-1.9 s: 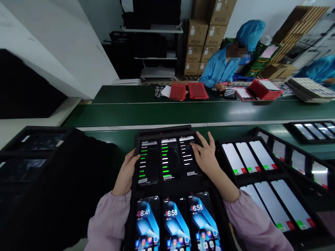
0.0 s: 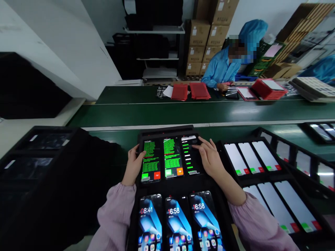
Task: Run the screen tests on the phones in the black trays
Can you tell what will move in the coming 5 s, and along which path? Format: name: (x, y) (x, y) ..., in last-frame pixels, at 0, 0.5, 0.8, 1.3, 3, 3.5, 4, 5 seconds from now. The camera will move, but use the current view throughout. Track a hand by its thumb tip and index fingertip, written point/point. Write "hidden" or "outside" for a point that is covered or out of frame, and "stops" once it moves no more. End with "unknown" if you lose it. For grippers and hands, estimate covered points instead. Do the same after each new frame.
left hand: (142, 150)/(140, 145) (140, 160)/(139, 155) (138, 174)/(138, 166) (142, 170)/(138, 163) unknown
right hand: (199, 147)/(189, 147) (213, 160)/(200, 160) (198, 176)/(191, 172) (164, 190)/(167, 183) (175, 176)/(171, 175) (202, 169)/(194, 166) (215, 197)/(207, 201) outside

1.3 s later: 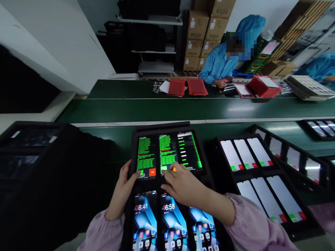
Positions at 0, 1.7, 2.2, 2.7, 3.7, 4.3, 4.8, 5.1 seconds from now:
right hand: (159, 187)/(162, 180) (171, 173)/(166, 172) (198, 166)/(190, 163) (210, 193)/(202, 197) outside/(188, 246) (211, 240)/(202, 236) (188, 235)/(181, 222) (203, 222)/(194, 212)

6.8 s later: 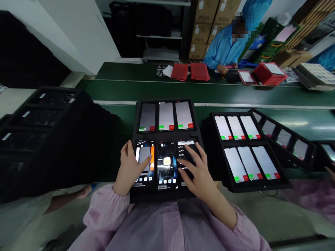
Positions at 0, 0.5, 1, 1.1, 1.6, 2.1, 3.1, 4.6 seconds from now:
left hand: (150, 154)/(130, 138) (147, 153)/(130, 139) (138, 146)/(134, 139) (139, 147)/(134, 139) (132, 153)/(133, 143) (136, 152)/(134, 144) (137, 155)/(133, 145) (136, 176)/(132, 156)
right hand: (182, 166)/(176, 160) (190, 158)/(186, 150) (180, 158)/(176, 149) (178, 158)/(174, 150) (177, 159)/(172, 153) (179, 167)/(173, 164) (191, 161)/(185, 160) (159, 199)/(157, 192)

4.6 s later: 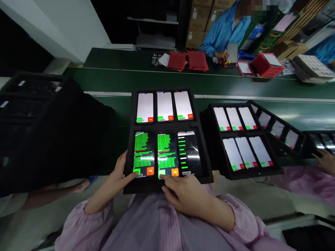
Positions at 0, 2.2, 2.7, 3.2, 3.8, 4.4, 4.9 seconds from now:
black tray holding six phones: (166, 128) (179, 128) (226, 127) (245, 130) stops
left hand: (136, 168)/(130, 148) (150, 164)/(148, 146) unknown
right hand: (160, 188)/(158, 182) (215, 151)/(210, 150) (274, 168)/(265, 162) (293, 170)/(296, 175) (179, 147)/(187, 139) (172, 143)/(184, 134) (174, 145)/(172, 130)

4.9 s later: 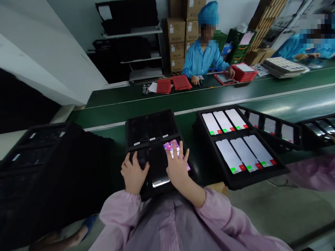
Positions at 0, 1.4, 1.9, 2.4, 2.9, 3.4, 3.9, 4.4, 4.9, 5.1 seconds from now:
left hand: (144, 160)/(135, 152) (139, 149)/(140, 150) (138, 170)/(123, 156) (130, 167)/(128, 160) (137, 187)/(126, 169) (140, 182)/(127, 168) (133, 179)/(127, 168) (129, 172)/(127, 166) (131, 170)/(128, 164) (132, 168)/(128, 163)
right hand: (170, 163)/(165, 149) (171, 167)/(164, 161) (172, 164)/(167, 160) (182, 158)/(178, 148) (168, 185)/(164, 185) (177, 172)/(171, 171) (186, 166)/(182, 168) (176, 164)/(172, 160) (152, 174)/(150, 169) (153, 172)/(150, 167)

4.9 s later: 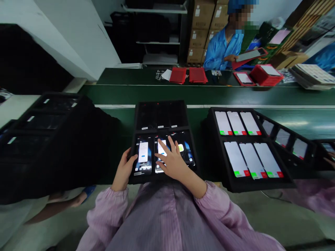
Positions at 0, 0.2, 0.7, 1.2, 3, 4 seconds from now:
right hand: (156, 161)/(154, 156) (157, 159)/(154, 154) (182, 148)/(175, 146) (171, 146)/(166, 142) (185, 148)/(179, 145) (190, 153)/(180, 152)

